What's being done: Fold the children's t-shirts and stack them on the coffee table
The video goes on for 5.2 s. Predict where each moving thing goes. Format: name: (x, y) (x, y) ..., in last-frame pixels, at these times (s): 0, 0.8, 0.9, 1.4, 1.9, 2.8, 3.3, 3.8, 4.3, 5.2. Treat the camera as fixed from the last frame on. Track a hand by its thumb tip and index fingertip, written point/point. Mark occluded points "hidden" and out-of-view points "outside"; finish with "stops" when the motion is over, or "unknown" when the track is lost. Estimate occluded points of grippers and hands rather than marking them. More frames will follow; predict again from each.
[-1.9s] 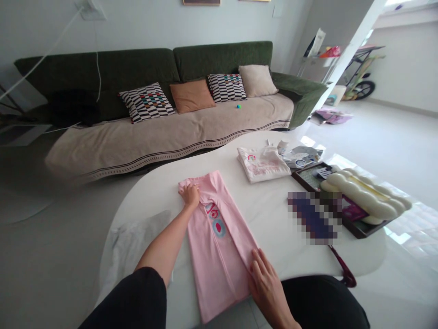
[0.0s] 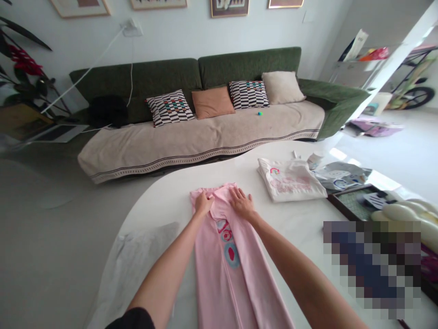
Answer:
pink children's t-shirt: (233, 260) (230, 273) (230, 273) (229, 283) (237, 305) (231, 253) (234, 249) (234, 247) (231, 248) (244, 278)
left hand: (211, 198)/(208, 195) (227, 222)/(229, 209) (227, 220)/(229, 208) outside outside (224, 236)/(223, 218) (237, 237)/(238, 220) (246, 229)/(245, 215) (238, 224)/(240, 211) (216, 264)/(217, 249)
right hand: (231, 201)/(231, 190) (234, 259)/(232, 235) (244, 317)/(237, 277) outside outside (233, 232)/(233, 214) (280, 266)/(272, 261) (274, 290)/(271, 287) (245, 261)/(247, 238) (206, 293)/(219, 252)

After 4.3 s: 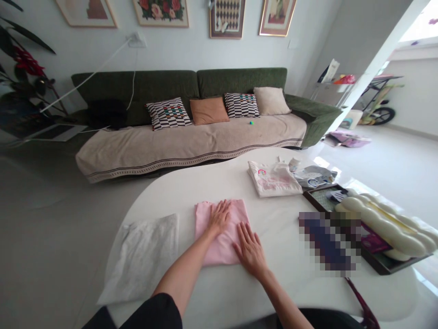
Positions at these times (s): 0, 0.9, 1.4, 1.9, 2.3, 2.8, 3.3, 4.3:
pink children's t-shirt: (224, 233) (234, 251) (223, 238) (231, 243) (232, 243) (236, 253) (276, 164) (276, 177)
left hand: (230, 213)/(232, 203) (211, 239)/(212, 230) (170, 205)/(170, 196) (200, 218)/(201, 218) (203, 225)/(200, 216) (224, 284)/(216, 260) (262, 172)/(259, 162) (192, 239)/(193, 233)
right hand: (235, 240)/(237, 223) (203, 261)/(214, 231) (246, 216)/(244, 198) (251, 222)/(250, 218) (255, 235)/(257, 234) (268, 260)/(263, 253) (304, 167)/(298, 161) unknown

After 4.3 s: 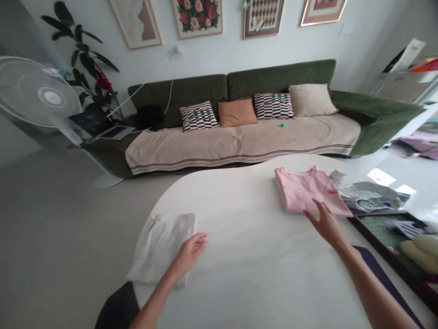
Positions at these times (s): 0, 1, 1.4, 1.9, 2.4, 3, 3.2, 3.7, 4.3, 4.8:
light grey-white children's t-shirt: (163, 247) (239, 246) (234, 263) (226, 297) (221, 319) (234, 221) (236, 235) (236, 234) (237, 224) (235, 251)
left hand: (207, 244)/(209, 238) (228, 280)/(236, 288) outside/(250, 317) outside (152, 190)/(155, 188) (177, 257)/(190, 256) (191, 283)/(199, 281) (187, 284)/(195, 276) (182, 259)/(188, 253) (201, 272)/(207, 264)

